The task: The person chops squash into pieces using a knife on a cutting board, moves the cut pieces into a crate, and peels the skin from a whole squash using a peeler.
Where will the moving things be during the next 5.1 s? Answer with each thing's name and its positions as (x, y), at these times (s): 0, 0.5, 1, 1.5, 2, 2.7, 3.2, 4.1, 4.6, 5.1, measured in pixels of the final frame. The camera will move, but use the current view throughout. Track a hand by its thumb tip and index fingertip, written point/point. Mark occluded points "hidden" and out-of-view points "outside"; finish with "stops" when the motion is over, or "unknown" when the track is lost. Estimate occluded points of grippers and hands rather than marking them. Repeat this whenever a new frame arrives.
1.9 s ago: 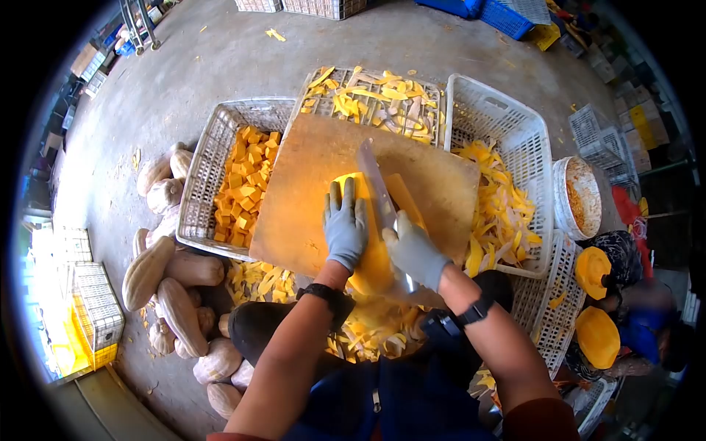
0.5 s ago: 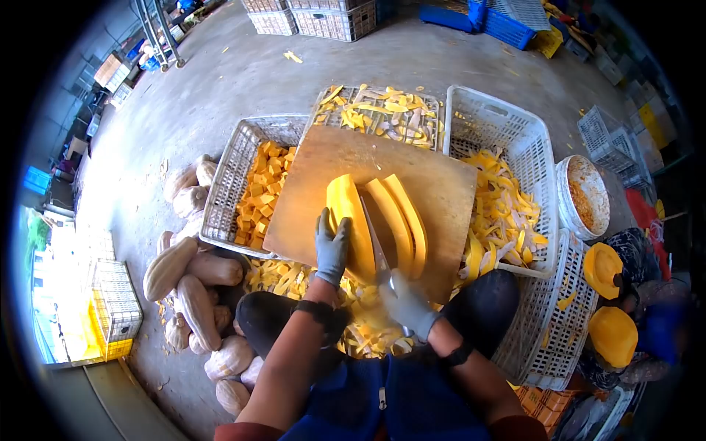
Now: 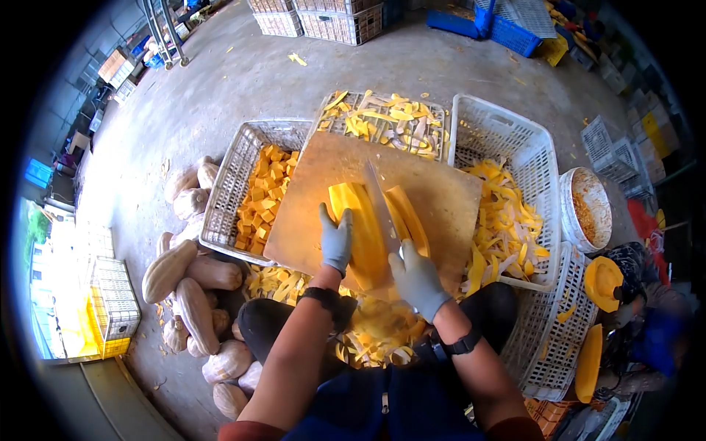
large steel kitchen knife: (386, 220) (366, 206) (359, 201) (361, 204) (358, 203) (381, 269) (352, 220) (341, 214) (334, 210) (345, 208)
left hand: (347, 210)/(322, 201) (349, 202)/(323, 189) (355, 203)/(324, 191) (350, 200)/(321, 190) (354, 202)/(326, 198) (350, 201)/(328, 196) (338, 214)/(324, 203) (329, 196)/(323, 187) (335, 196)/(328, 187) (340, 204)/(329, 187)
right hand: (391, 255)/(400, 251) (370, 226)/(381, 225) (360, 217)/(369, 218) (362, 225)/(371, 220) (360, 220)/(368, 221) (384, 306)/(394, 306) (356, 251)/(370, 244) (345, 236)/(361, 233) (336, 232)/(348, 232) (346, 235)/(358, 232)

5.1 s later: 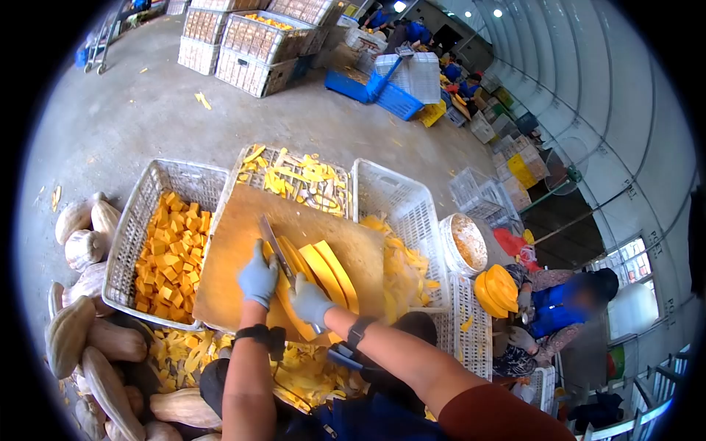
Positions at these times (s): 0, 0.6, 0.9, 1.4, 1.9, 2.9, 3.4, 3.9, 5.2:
large steel kitchen knife: (284, 262) (301, 282) (313, 302) (308, 302) (343, 282) (320, 316) (327, 277) (297, 246) (264, 270)
peeled yellow squash section: (289, 289) (294, 293) (294, 291) (293, 286) (292, 285) (277, 288) (273, 274) (259, 272) (250, 276)
left hand: (274, 258)/(260, 241) (283, 268)/(268, 248) (283, 269)/(268, 249) (282, 269)/(268, 250) (278, 275)/(260, 259) (268, 273)/(260, 250) (277, 304)/(241, 276) (250, 320)/(231, 275) (244, 317)/(226, 278)
right hand: (288, 287)/(296, 284) (312, 300)/(314, 296) (324, 321)/(329, 315) (315, 335)/(321, 330) (346, 329)/(349, 320) (332, 355)/(333, 346) (342, 306)/(343, 303) (309, 265)/(313, 264) (280, 291)/(286, 284)

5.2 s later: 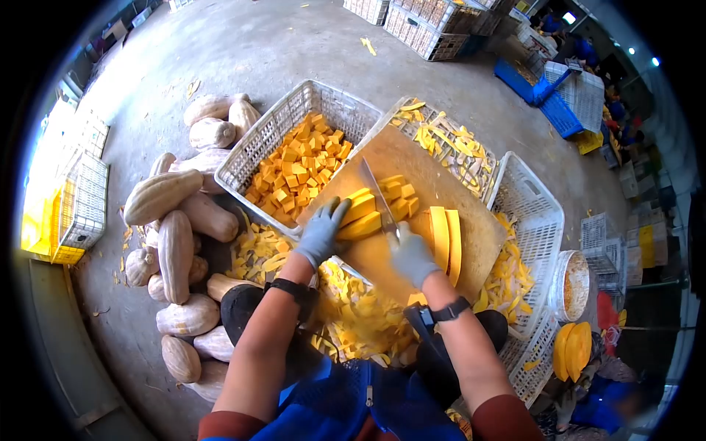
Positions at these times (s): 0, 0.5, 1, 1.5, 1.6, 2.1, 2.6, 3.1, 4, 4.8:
large steel kitchen knife: (385, 209) (393, 175) (356, 219) (345, 225) (364, 216) (406, 223) (439, 217) (445, 299) (449, 222) (430, 225)
peeled yellow squash section: (370, 209) (362, 214) (366, 211) (365, 213) (363, 213) (368, 204) (304, 167) hidden hidden hidden
pair of long yellow squash strips: (445, 248) (445, 248) (445, 248) (445, 248) (445, 248) (445, 248) (445, 248) (433, 244) (411, 229) (410, 229)
left hand: (345, 244)/(346, 201) (345, 243)/(334, 203) (337, 245)/(323, 213) (331, 240)/(317, 222) (332, 243)/(316, 223) (361, 246)/(341, 211) (351, 194)/(337, 168) (435, 273)/(427, 234) (386, 257)/(385, 219) (384, 255)/(383, 220)
right hand: (391, 235)/(400, 233) (387, 225)/(396, 222) (365, 248)/(374, 244) (355, 253)/(367, 248) (369, 252)/(379, 249) (393, 240)/(404, 235) (432, 248)/(433, 243) (433, 328)/(439, 320) (453, 245)/(458, 246) (434, 251)/(441, 250)

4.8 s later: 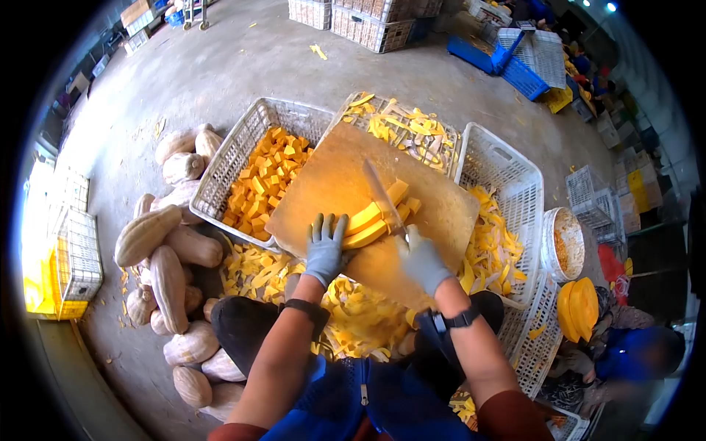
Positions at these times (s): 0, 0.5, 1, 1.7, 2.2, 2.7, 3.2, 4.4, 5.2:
large steel kitchen knife: (388, 209) (378, 209) (343, 235) (397, 222) (362, 195) (367, 188) (343, 206) (434, 266) (432, 266)
pair of long yellow squash strips: (373, 218) (364, 223) (360, 221) (360, 219) (337, 177) hidden hidden hidden hidden
left hand: (353, 249)/(343, 214) (335, 255)/(326, 214) (329, 255)/(314, 220) (343, 265)/(324, 229) (337, 224)/(343, 212) (291, 202)/(278, 194) (326, 232)/(309, 208) (286, 250)/(266, 231) (329, 266)/(326, 254)
right hand: (397, 234)/(406, 232) (379, 252)/(390, 246) (352, 261)/(363, 260) (390, 251)/(392, 250) (349, 209)/(351, 211) (365, 205)/(364, 207) (345, 240)/(343, 235) (419, 293)/(427, 277) (563, 300)/(571, 299)

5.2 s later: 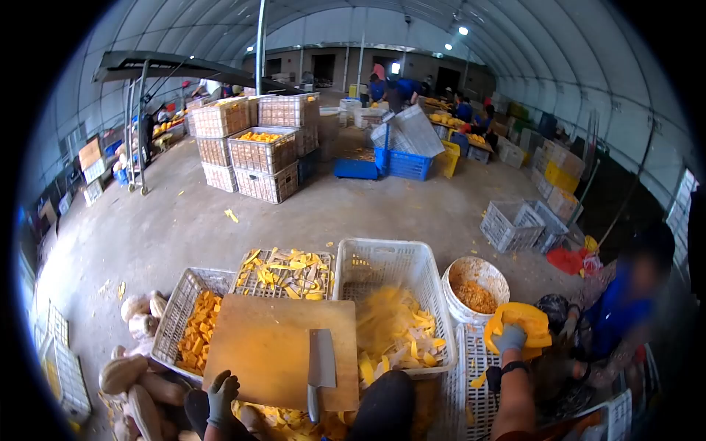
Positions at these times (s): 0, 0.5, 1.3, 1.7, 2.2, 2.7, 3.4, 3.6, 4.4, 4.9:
large steel kitchen knife: (320, 367) (320, 367) (320, 367) (317, 365) (317, 364) (302, 352) (283, 338) (280, 334) (295, 351) (303, 373)
peeled yellow squash half: (518, 326) (510, 322) (244, 362) (249, 362) (256, 360) (267, 360) (267, 357) (264, 355) (261, 356) (261, 360)
left hand: (229, 379)/(229, 372) (301, 399)/(305, 390) (207, 345)/(226, 338) (262, 361)/(237, 345) (253, 346)/(228, 339) (263, 350)/(243, 338) stops
right hand: (493, 336)/(503, 330) (510, 314)/(511, 307) (272, 392)/(269, 387) (304, 400)/(310, 383) (313, 402)/(317, 377) (313, 384)/(316, 372) (292, 350)/(297, 349) (289, 345)/(295, 348) (301, 357)/(309, 360) (308, 390)/(318, 390)

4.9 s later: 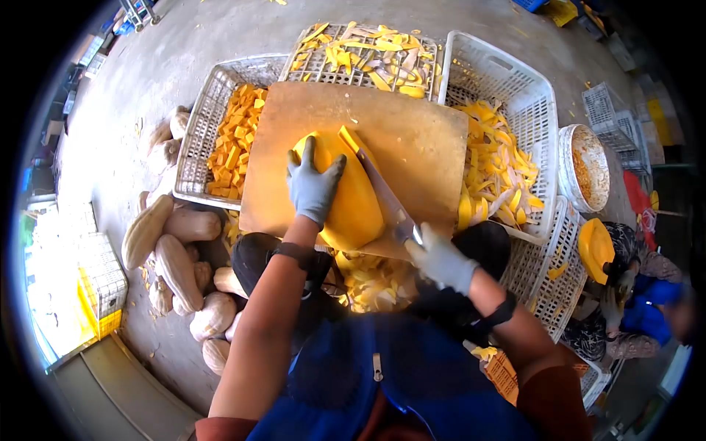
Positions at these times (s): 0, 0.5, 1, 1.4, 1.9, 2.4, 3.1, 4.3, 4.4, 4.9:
large steel kitchen knife: (395, 209) (386, 195) (358, 167) (335, 153) (375, 206) (378, 231) (342, 174) (364, 215) (368, 216) (369, 205)
left hand: (341, 163)/(308, 144) (332, 163)/(311, 146) (325, 164)/(308, 146) (340, 164)/(311, 145) (333, 164)/(312, 148) (327, 163)/(310, 146) (317, 170)/(302, 152) (324, 168)/(308, 150) (323, 168)/(307, 151) (332, 188)/(296, 176)
right hand: (405, 243)/(415, 239) (397, 243)/(406, 236) (372, 199)/(382, 200) (346, 181)/(356, 178) (383, 241)/(394, 243) (381, 276)/(391, 260) (355, 221)/(364, 208) (368, 245)/(379, 243) (375, 250)/(383, 243) (377, 243)/(388, 233)

